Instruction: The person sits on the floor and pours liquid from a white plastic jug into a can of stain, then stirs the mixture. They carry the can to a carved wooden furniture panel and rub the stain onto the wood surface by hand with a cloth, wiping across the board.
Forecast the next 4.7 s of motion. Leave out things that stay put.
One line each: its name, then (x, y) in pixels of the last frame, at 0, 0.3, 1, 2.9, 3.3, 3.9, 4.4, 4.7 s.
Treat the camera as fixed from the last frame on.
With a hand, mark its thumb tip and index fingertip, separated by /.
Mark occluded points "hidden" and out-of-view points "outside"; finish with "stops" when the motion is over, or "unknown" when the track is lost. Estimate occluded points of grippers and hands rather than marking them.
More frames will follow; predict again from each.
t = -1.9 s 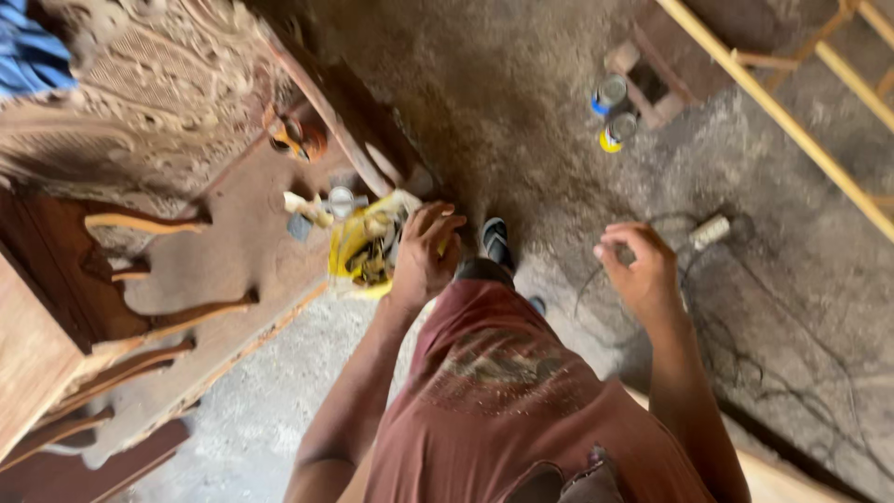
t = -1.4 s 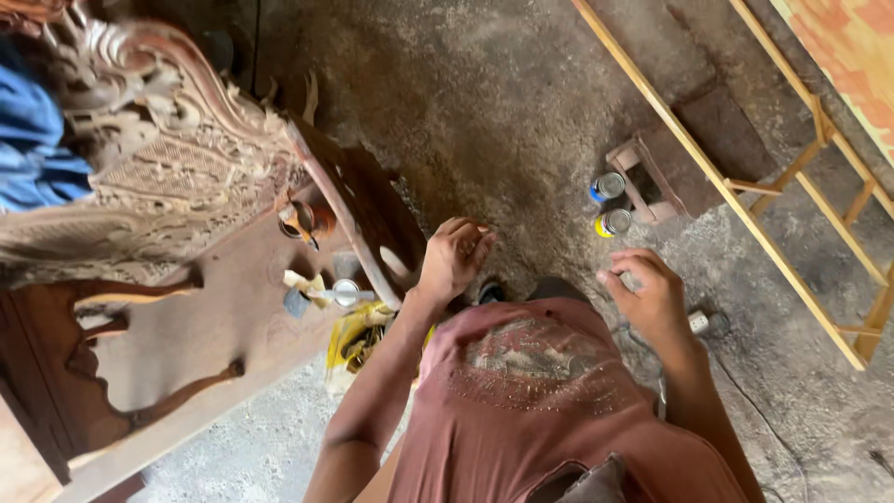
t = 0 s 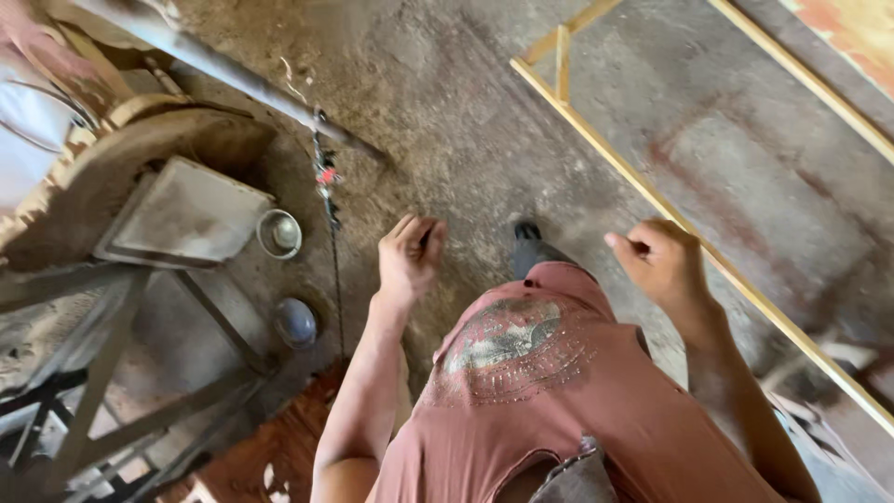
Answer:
left hand: (437, 224)/(434, 222) (371, 68)/(369, 66) outside outside outside outside outside outside
right hand: (615, 231)/(639, 239) (550, 24)/(562, 22) outside outside outside outside outside outside

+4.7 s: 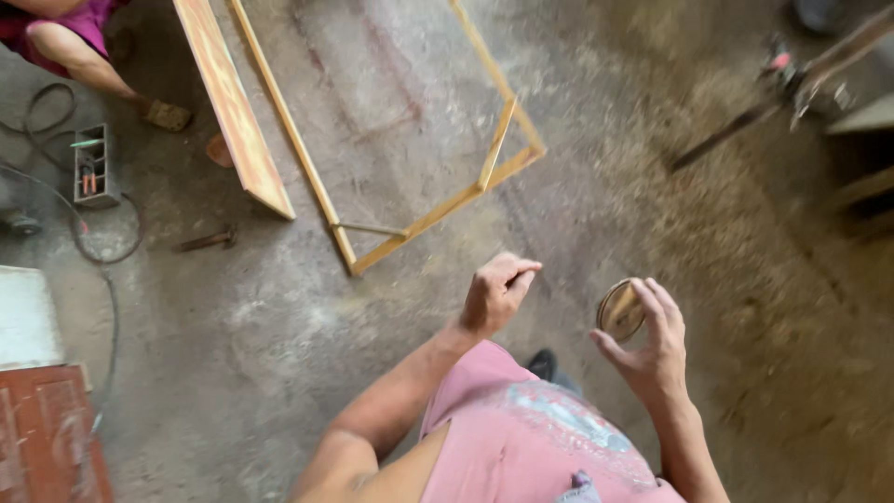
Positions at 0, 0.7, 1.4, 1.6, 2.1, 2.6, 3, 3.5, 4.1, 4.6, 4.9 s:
round metal can lid: (620, 310) outside outside outside outside outside outside outside outside outside outside
left hand: (533, 270)/(537, 265) (567, 59)/(564, 65) outside outside outside outside outside outside outside outside outside
right hand: (593, 333)/(634, 280) (657, 54)/outside outside outside outside outside outside outside outside outside outside

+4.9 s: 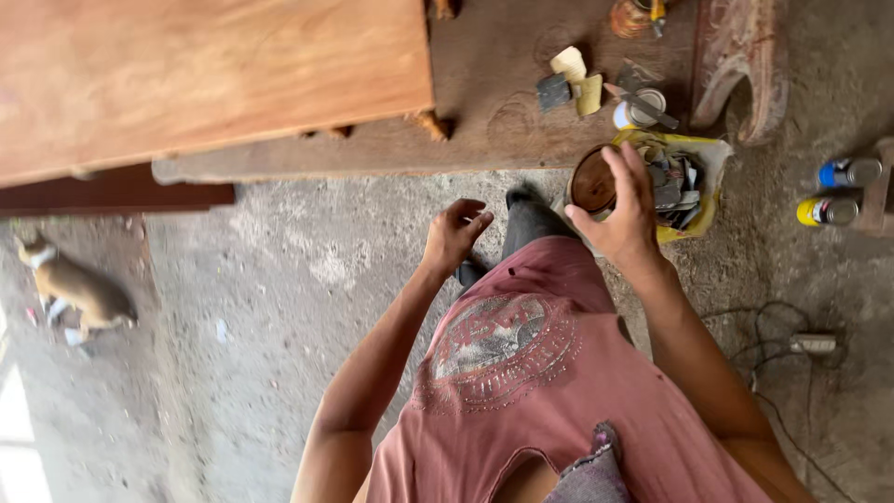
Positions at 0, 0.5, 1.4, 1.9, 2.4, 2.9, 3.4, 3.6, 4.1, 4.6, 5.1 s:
round metal can lid: (594, 182) (675, 85) (642, 33) hidden hidden hidden hidden hidden hidden hidden hidden
orange-handled paintbrush: (657, 14) (657, 14) (635, 4) (642, 13) (642, 13) (642, 13) hidden hidden hidden hidden hidden
cream-backed sandpaper piece: (568, 63) (568, 63) (568, 63) (568, 63) (569, 51) (367, 139) (236, 202) (171, 180) (164, 47) (248, 75) (362, 11)
rectangular reddish wooden board: (210, 77) (210, 77) (210, 77) (210, 77) (210, 77) (210, 77) (210, 77) (210, 77) (244, 22) (327, 60) (312, 71)
left hand: (488, 218)/(480, 211) (613, 111)/(593, 118) (617, 70)/(610, 79) (555, 121)/(546, 124) (526, 157)/(518, 120) (378, 228)/(350, 163) (316, 216)/(313, 201) (258, 194)/(255, 181) outside outside outside
right hand: (570, 203)/(606, 145) (648, 113)/(698, 73) (627, 66)/(671, 22) (553, 146)/(563, 123) (570, 68)/(578, 57) (455, 127)/(458, 87) (290, 237)/(296, 201) (245, 205)/(253, 188) (250, 69)/(237, 48) (311, 94)/(311, 59) (431, 41)/(418, 6)

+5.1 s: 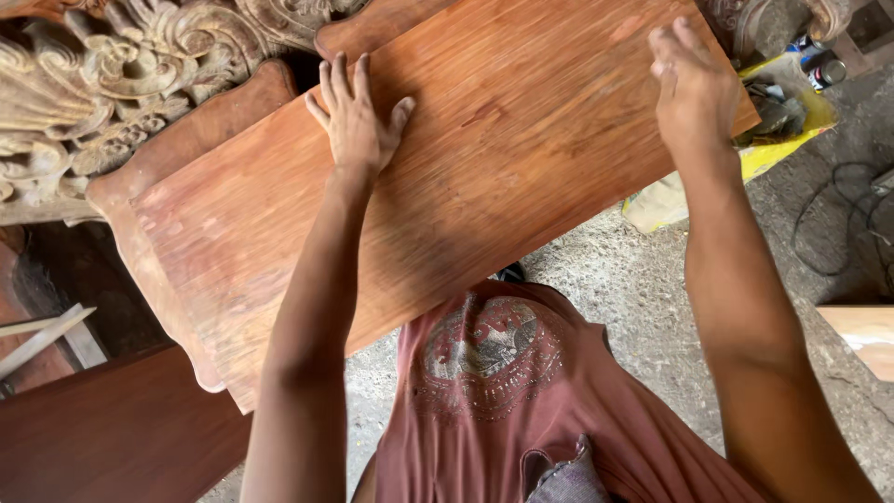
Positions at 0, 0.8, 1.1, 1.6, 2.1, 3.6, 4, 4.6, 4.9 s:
cream-backed sandpaper piece: (662, 59) (650, 10) (663, 15) (593, 56) (643, 13) hidden (674, 100) (612, 91) (581, 86)
left hand: (410, 105)/(356, 61) (423, 83)/(361, 53) stops
right hand: (655, 72)/(639, 51) (619, 52)/(625, 42) (622, 54)/(630, 46) (594, 76)/(595, 59) (623, 54)/(633, 10) (654, 99)/(667, 71) (643, 128)/(655, 101) (644, 77)/(647, 52) (588, 106)/(591, 72)

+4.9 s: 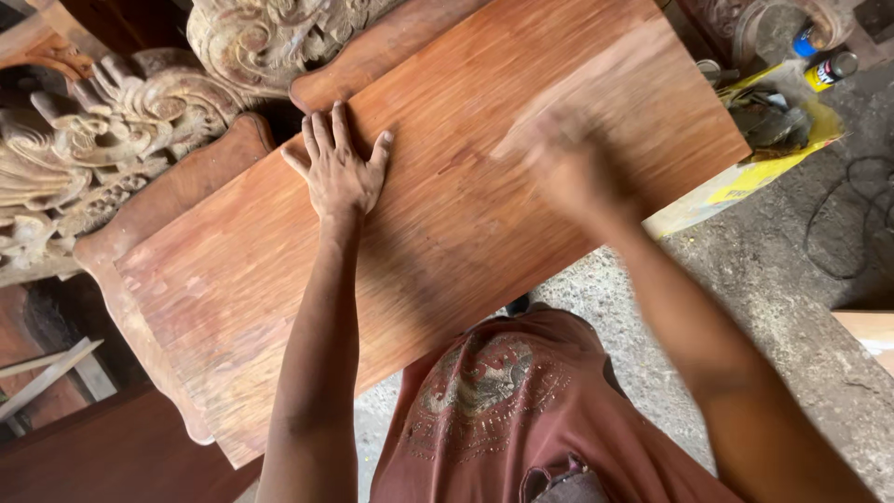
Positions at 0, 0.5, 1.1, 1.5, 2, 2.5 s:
cream-backed sandpaper piece: (548, 136) (619, 6) (517, 34) (491, 44) (459, 56) (426, 68)
left hand: (390, 131)/(330, 103) (388, 127)/(331, 97) (381, 127)/(326, 99) (383, 131)/(328, 104) (379, 131)/(324, 105) (370, 135)/(323, 109)
right hand: (564, 140)/(566, 107) (600, 37)/(614, 3) (529, 36)/(528, 25) (543, 3)/outside outside (452, 65)/(445, 59)

